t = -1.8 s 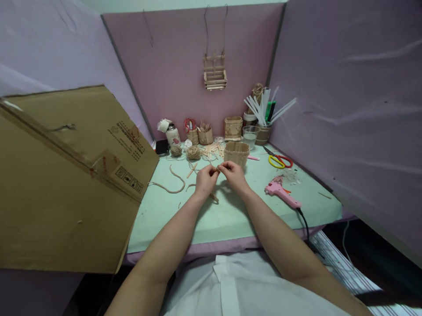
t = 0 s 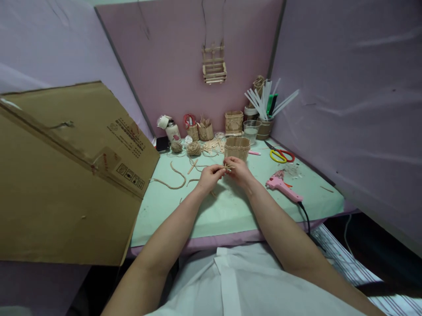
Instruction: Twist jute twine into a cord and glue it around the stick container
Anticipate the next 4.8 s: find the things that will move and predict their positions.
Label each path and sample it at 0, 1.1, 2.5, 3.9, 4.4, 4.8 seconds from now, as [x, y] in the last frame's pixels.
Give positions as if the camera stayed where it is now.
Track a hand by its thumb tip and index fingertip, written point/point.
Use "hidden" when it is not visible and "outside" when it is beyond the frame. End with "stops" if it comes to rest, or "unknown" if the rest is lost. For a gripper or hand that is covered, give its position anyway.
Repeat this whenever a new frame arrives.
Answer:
jute twine cord: [226, 169] [217, 168] [224, 172] [220, 168] stops
left hand: [227, 170]/[228, 171] [222, 163]/[222, 166] [228, 173]/[229, 174] [218, 168]/[222, 168] stops

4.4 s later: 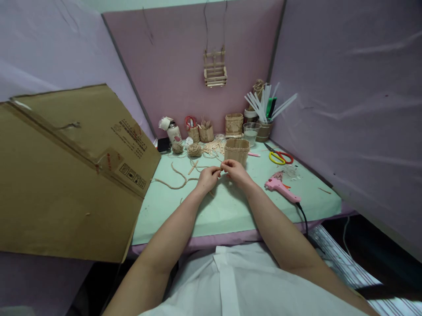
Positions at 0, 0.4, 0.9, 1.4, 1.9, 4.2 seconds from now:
left hand: [220, 171]/[224, 172] [221, 169]/[222, 169] [219, 167]/[217, 167] [217, 167]/[217, 167] [216, 167]/[216, 161] unknown

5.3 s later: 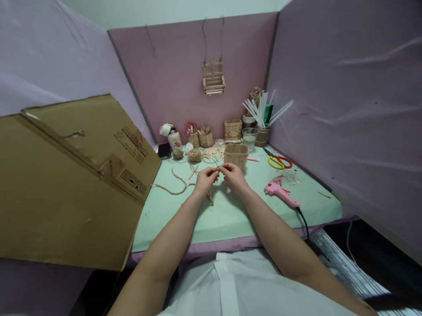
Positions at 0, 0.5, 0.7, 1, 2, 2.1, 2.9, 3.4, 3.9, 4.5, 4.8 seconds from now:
jute twine cord: [218, 170] [221, 174] [227, 176] [225, 174] [218, 171] [218, 171] [220, 171] [220, 170] [223, 175] [227, 176] [225, 174]
left hand: [220, 172]/[220, 172] [222, 174]/[222, 178] [225, 177]/[225, 181] [225, 174]/[225, 176] [219, 169]/[220, 173] [220, 169]/[220, 173] [221, 169]/[224, 172] [221, 170]/[222, 173] [224, 173]/[224, 177] [229, 177]/[229, 181] [225, 172]/[225, 176]
right hand: [219, 167]/[219, 169] [223, 166]/[223, 170] [228, 163]/[229, 166] [227, 161]/[228, 165] [220, 168]/[220, 169] [220, 168]/[221, 169] [221, 165]/[223, 170] [220, 167]/[221, 169] [223, 163]/[223, 169] [228, 161]/[232, 167] [226, 162]/[227, 169]

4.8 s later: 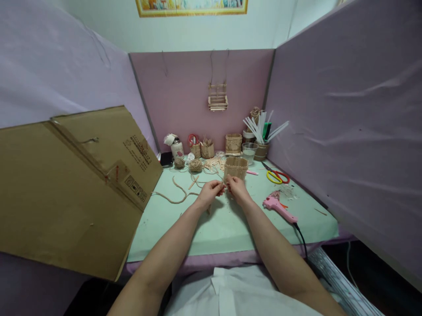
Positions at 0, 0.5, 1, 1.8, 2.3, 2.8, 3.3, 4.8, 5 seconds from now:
jute twine cord: [225, 185] [218, 183] [219, 182] [218, 181] [218, 181] [218, 180] [218, 182] stops
left hand: [226, 183]/[225, 188] [219, 183]/[221, 186] [219, 182]/[221, 187] [218, 182]/[218, 184] [218, 181]/[217, 183] [218, 180]/[218, 180] [218, 182]/[218, 182] [219, 178]/[217, 182] [219, 178]/[218, 183]
right hand: [226, 174]/[227, 180] [221, 180]/[220, 182] stops

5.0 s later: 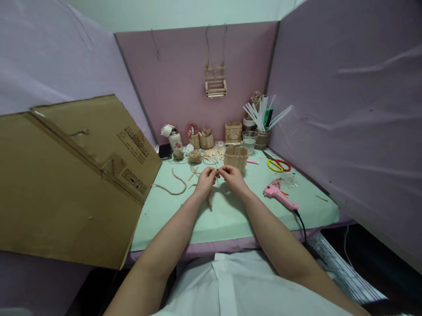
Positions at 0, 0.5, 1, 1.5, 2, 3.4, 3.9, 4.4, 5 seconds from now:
left hand: [218, 169]/[217, 173] [225, 177]/[223, 178] [224, 174]/[224, 174] [220, 171]/[221, 173] [218, 172]/[220, 172] [224, 175]/[225, 179] [224, 173]/[224, 177] [217, 170]/[218, 173] [217, 173]/[220, 174]
right hand: [218, 170]/[219, 172] [227, 166]/[227, 169] [226, 162]/[227, 166] [222, 169]/[219, 164] [220, 170]/[220, 170] [224, 164]/[228, 170] [226, 164]/[229, 171] [221, 168]/[224, 166] [221, 170]/[222, 172]

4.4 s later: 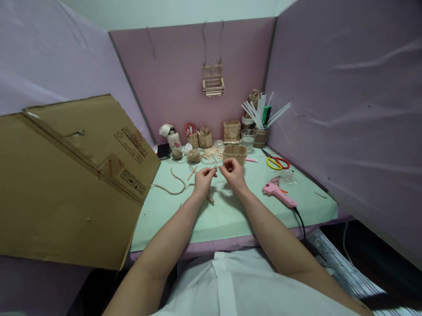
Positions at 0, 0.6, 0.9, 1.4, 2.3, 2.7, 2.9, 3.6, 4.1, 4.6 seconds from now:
right hand: [220, 166]/[223, 165] [220, 169]/[221, 171] [222, 169]/[222, 170] [218, 168]/[219, 170] [219, 169]/[218, 172] [218, 170]/[216, 171] [218, 170]/[216, 172] stops

